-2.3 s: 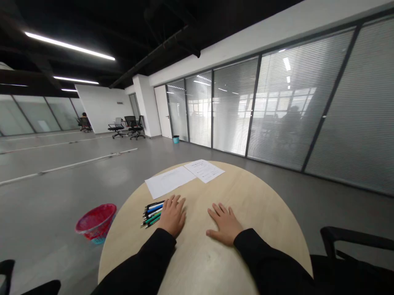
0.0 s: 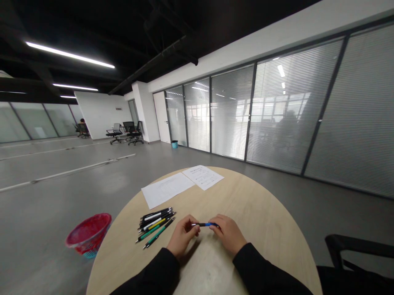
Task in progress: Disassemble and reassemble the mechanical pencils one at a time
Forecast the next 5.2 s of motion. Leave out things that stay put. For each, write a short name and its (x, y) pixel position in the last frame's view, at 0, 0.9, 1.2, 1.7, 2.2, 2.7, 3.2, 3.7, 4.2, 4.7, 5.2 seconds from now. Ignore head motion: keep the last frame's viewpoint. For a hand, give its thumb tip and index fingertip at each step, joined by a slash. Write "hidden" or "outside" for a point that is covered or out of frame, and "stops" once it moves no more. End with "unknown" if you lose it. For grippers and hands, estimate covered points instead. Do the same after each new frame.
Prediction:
right hand: (210, 225)/(208, 227) (223, 222)/(218, 221) (223, 221)/(219, 219) (223, 219)/(223, 218) (223, 219)/(224, 219) (224, 219)/(225, 220) (225, 219)/(226, 220) (225, 218)/(226, 221) (225, 220)/(226, 219) (226, 220)/(227, 222) (226, 219)/(227, 224)

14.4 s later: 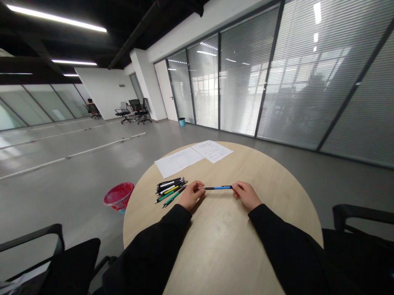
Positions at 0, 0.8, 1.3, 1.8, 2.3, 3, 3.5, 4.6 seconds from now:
left hand: (207, 190)/(204, 187) (206, 193)/(206, 193) (208, 190)/(206, 198) (209, 192)/(206, 196) (209, 191)/(206, 197) (209, 191)/(207, 195) (209, 192)/(207, 195) (205, 188)/(202, 191)

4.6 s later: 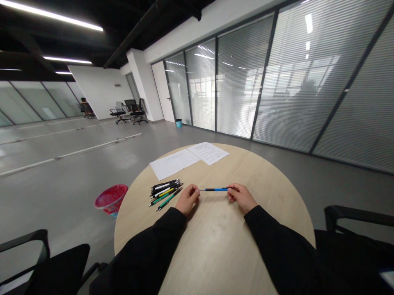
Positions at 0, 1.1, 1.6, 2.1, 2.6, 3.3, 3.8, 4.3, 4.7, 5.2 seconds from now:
blue mechanical pencil with black grip: (218, 189) (224, 188) (224, 187) (225, 186) (225, 185) (226, 185) (224, 187) (224, 188) (234, 181) (228, 183)
small metal pencil tip cone: (198, 190) (199, 192) (199, 191) (195, 188) (205, 189) (218, 190) stops
left hand: (200, 191)/(198, 193) (201, 191)/(199, 195) (201, 191)/(199, 193) (197, 190)/(195, 190) (198, 199)/(201, 198) (200, 199)/(202, 196) (201, 194)/(201, 189) (200, 192)/(201, 194) (197, 189)/(197, 193) (196, 188)/(196, 192)
right hand: (227, 190)/(226, 189) (234, 186)/(232, 186) (233, 187)/(232, 186) (234, 186)/(233, 185) (235, 185)/(234, 184) (235, 185)/(234, 185) (234, 186)/(233, 186) (233, 186)/(232, 186) (243, 180)/(242, 180) (235, 187)/(233, 186)

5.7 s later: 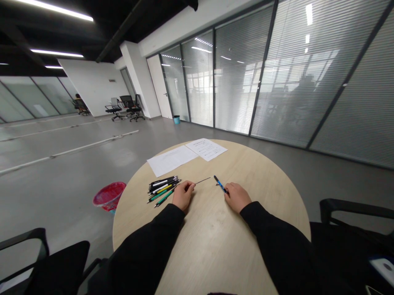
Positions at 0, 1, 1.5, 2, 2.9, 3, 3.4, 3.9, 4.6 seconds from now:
thin dark pencil refill tube: (203, 180) (206, 185) (210, 190) (213, 189) (213, 193) stops
left hand: (195, 184)/(194, 189) (198, 188)/(198, 192) (201, 191)/(201, 195) (196, 190)/(197, 191) (198, 193)/(199, 194) (198, 193)/(199, 194) (197, 191)/(198, 192) (189, 189)/(193, 190) (192, 190)/(195, 191)

